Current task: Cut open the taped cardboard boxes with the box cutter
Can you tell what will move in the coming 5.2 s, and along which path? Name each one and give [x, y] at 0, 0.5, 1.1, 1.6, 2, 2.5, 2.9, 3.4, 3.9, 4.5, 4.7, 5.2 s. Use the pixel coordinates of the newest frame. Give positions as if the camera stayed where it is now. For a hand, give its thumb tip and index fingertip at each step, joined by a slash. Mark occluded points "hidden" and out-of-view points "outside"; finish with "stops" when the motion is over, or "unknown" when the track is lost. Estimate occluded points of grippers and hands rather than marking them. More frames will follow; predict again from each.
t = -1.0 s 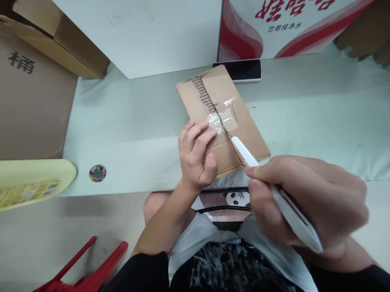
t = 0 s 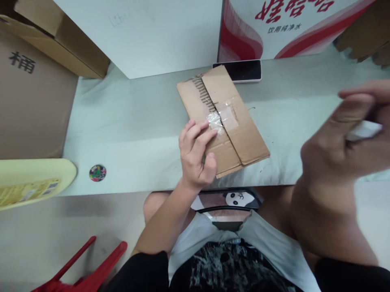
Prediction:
white box cutter: [364, 130] [269, 126] [274, 131] [280, 137] [288, 145] [346, 93] outside [373, 110] [322, 148] [294, 150] [302, 156] [316, 160]
left hand: [213, 155]/[218, 133] [211, 155]/[219, 131] [212, 156]/[214, 138] [216, 153]/[216, 137] [213, 152]/[217, 139] [212, 152]/[218, 139] [213, 152]/[219, 138] [215, 151]/[218, 137] [222, 156]/[226, 141] [222, 156]/[227, 141] [222, 155]/[226, 142] [220, 153]/[226, 143]
right hand: [343, 103]/[324, 93] [256, 122]/[255, 112] [238, 154]/[232, 116] [260, 142]/[243, 127] [272, 127]/[259, 116] [261, 139]/[265, 132] [339, 83]/[335, 94] unknown

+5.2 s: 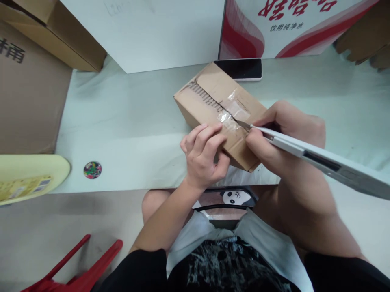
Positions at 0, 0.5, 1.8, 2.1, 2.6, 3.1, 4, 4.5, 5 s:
white box cutter: [317, 159] [317, 159] [305, 151] [314, 154] [320, 158] [319, 161] [317, 164] [326, 148] hidden
right hand: [252, 133]/[256, 134] [253, 135]/[256, 137] [246, 128]/[249, 128] [249, 128]/[256, 129] [251, 130]/[257, 131] [249, 129]/[257, 132] [248, 130]/[258, 131] [258, 129]/[263, 134] unknown

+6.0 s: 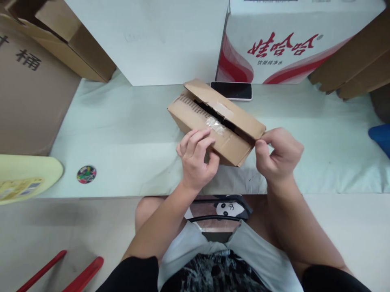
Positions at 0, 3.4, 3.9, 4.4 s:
small taped cardboard box: [217, 123] [211, 136] stops
right hand: [255, 142]/[257, 150] [246, 157]/[236, 123] [244, 155]/[249, 111] [244, 154]/[249, 111]

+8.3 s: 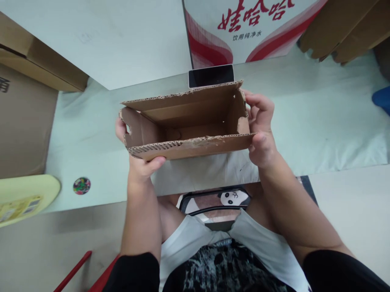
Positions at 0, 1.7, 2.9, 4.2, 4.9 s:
small taped cardboard box: [188, 122] [162, 109] [168, 92] [170, 86] [170, 88]
left hand: [162, 173]/[120, 119] [131, 143]/[118, 112] [121, 137]/[131, 114] [128, 134]/[145, 114] [133, 138]/[144, 113]
right hand: [232, 140]/[233, 95] [221, 136]/[220, 112] [209, 137]/[230, 95] [213, 134]/[232, 91] [207, 135]/[205, 133]

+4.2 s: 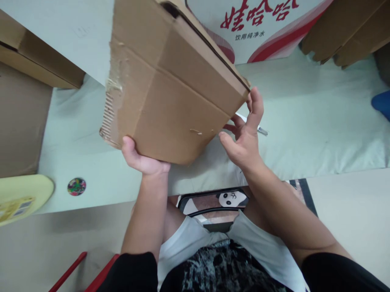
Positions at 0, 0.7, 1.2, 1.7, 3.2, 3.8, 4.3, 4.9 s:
small taped cardboard box: [171, 85] [170, 88] [178, 89] [177, 90] [183, 94] [198, 110] [204, 111] [201, 119]
left hand: [126, 135]/[145, 114] [131, 139]/[143, 113] [138, 143]/[143, 120] unknown
right hand: [214, 136]/[235, 91] [208, 136]/[206, 135] [239, 122]/[245, 99] [237, 125]/[241, 101] [241, 123]/[241, 99] [257, 130]/[254, 90] [256, 133]/[245, 104] [274, 134]/[238, 135]

